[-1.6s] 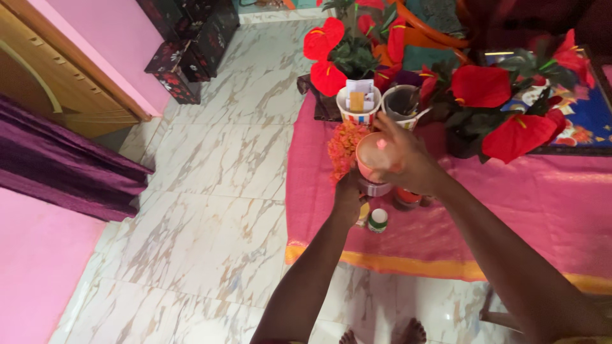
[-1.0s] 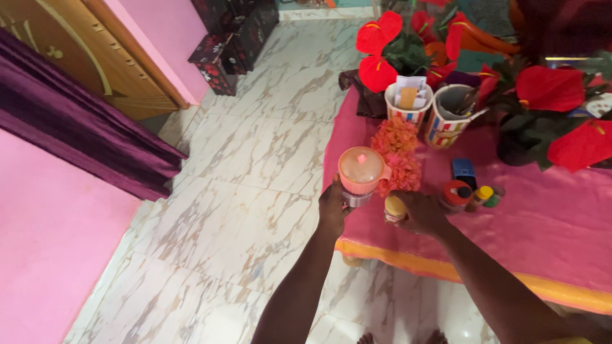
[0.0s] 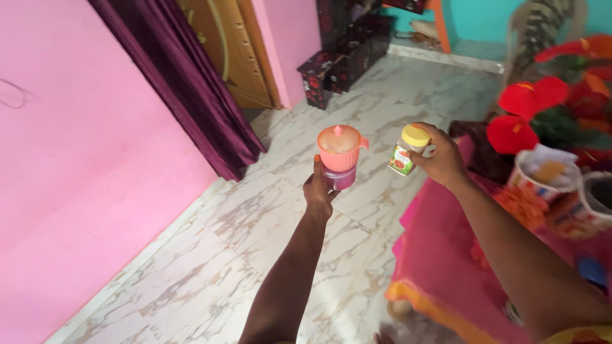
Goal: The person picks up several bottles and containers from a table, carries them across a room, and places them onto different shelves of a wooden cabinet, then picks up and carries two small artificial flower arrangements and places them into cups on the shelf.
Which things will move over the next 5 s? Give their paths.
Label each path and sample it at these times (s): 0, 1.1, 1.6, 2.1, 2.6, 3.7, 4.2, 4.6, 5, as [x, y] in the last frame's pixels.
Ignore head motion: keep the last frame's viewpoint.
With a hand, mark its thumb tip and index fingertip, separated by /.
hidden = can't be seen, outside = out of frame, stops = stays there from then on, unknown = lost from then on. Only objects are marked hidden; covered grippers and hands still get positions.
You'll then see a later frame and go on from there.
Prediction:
peach ribbed cup with lid: [338, 148] [313, 54] [340, 10] outside outside outside outside outside outside
clear round tub with pink contents: [340, 177] [314, 76] [337, 30] [364, 4] outside outside outside outside outside
jar with yellow lid: [408, 150] [361, 47] [383, 6] outside outside outside outside outside outside
left hand: [317, 159]/[328, 170] [296, 60]/[306, 72] [324, 11]/[332, 24] outside outside outside outside outside outside
right hand: [410, 156]/[415, 126] [361, 51]/[366, 29] [385, 10]/outside outside outside outside outside outside outside

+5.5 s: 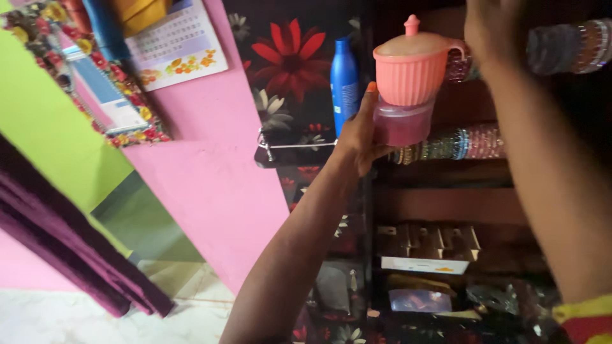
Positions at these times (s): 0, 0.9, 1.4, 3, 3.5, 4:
peach ribbed cup with lid: [411, 69] outside hidden hidden hidden hidden
clear round tub with pink contents: [403, 122] outside outside outside outside outside
left hand: [370, 87]/[385, 104] outside outside outside outside outside

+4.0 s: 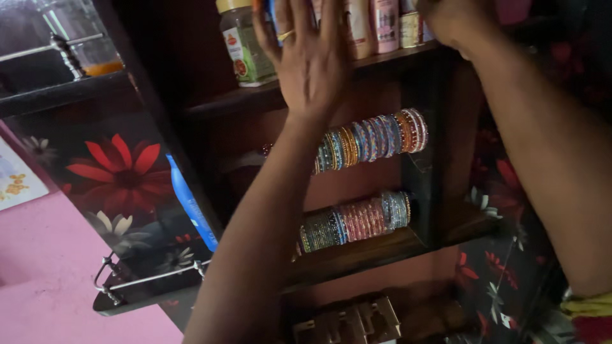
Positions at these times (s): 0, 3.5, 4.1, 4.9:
left hand: [328, 27]/outside [258, 32]/[240, 22] [227, 41]/[217, 32] [242, 44]/[229, 32]

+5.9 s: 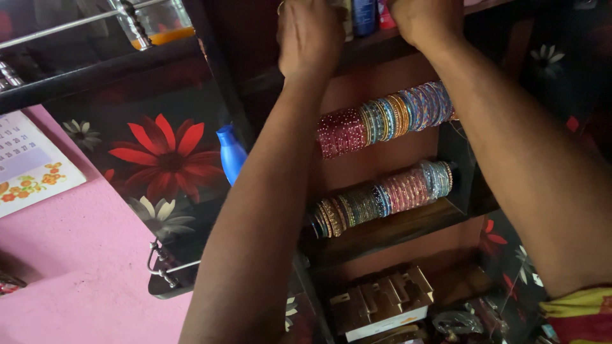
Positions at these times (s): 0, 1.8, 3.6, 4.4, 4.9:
left hand: [317, 3]/[320, 11] [324, 0]/outside [326, 7]/outside [345, 161]/[342, 100] [420, 325]/[379, 270]
right hand: [399, 2]/[408, 10] outside/[464, 4] outside [466, 131]/[489, 74] [448, 290]/[442, 232]

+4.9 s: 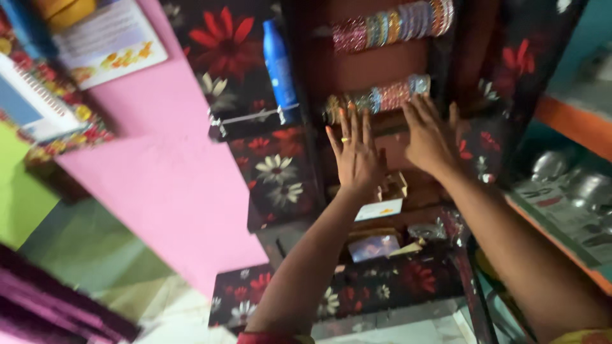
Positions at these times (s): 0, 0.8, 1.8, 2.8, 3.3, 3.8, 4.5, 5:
left hand: [383, 150]/[362, 110] outside/[116, 324] outside unknown
right hand: [406, 140]/[406, 97] [189, 300]/[178, 268] outside unknown

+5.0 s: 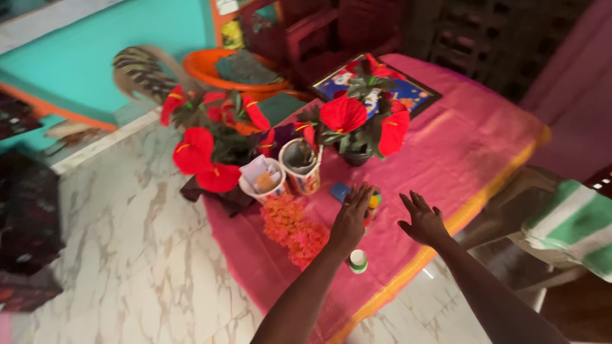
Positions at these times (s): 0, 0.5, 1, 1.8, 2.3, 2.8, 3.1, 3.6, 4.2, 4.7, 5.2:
stack of green and white paper cups: [358, 261] [358, 261] [358, 261] [356, 255] [361, 244] [385, 258] [361, 250] [366, 230] [372, 233] [379, 227] [379, 208]
small bottle with green cap: [376, 194] [376, 194] [376, 194] [397, 202] [408, 220] [411, 223] [410, 222] [411, 209] [405, 211] [395, 203] [387, 185]
left hand: [363, 215]/[370, 188] [352, 216]/[350, 189] [364, 233]/[339, 208] [368, 263]/[337, 241] [370, 253]/[355, 240] [380, 260]/[375, 248] [377, 252]/[358, 246] [358, 226]/[355, 223] [353, 230]/[367, 229] [397, 235]/[374, 219] [399, 222]/[363, 191]
right hand: [400, 223]/[404, 193] [383, 210]/[380, 180] [376, 213]/[362, 190] [391, 203]/[396, 183] [400, 222]/[404, 201] [400, 228]/[402, 202] [399, 224]/[400, 202] [397, 212]/[396, 194] [388, 227]/[382, 206] [381, 218]/[371, 199] [379, 197]/[378, 179]

